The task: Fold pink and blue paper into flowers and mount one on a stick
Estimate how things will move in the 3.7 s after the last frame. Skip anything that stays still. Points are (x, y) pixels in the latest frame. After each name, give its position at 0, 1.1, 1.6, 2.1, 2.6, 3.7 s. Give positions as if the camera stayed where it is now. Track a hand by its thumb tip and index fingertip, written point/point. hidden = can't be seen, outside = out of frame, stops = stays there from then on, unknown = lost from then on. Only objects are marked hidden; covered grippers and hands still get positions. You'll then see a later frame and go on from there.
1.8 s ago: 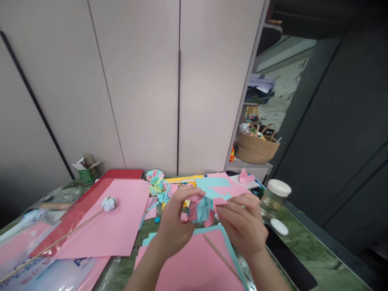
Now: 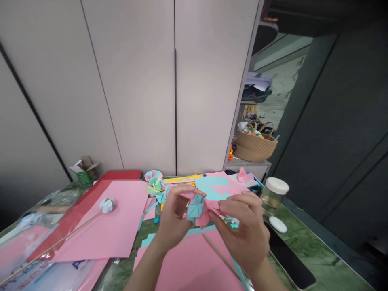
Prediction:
pink and blue paper flower: (199, 209) (197, 199) (197, 200) (199, 202) (200, 201) (200, 215)
left hand: (201, 210)/(194, 191) (192, 209)/(192, 185) (193, 205)/(193, 186) (193, 207)/(193, 188) (195, 206)/(193, 183) (197, 220)/(197, 203)
right hand: (218, 209)/(221, 212) (211, 199)/(209, 199) (208, 198)/(208, 199) (209, 199)/(206, 198) (205, 208)/(203, 197) (203, 214)/(203, 205)

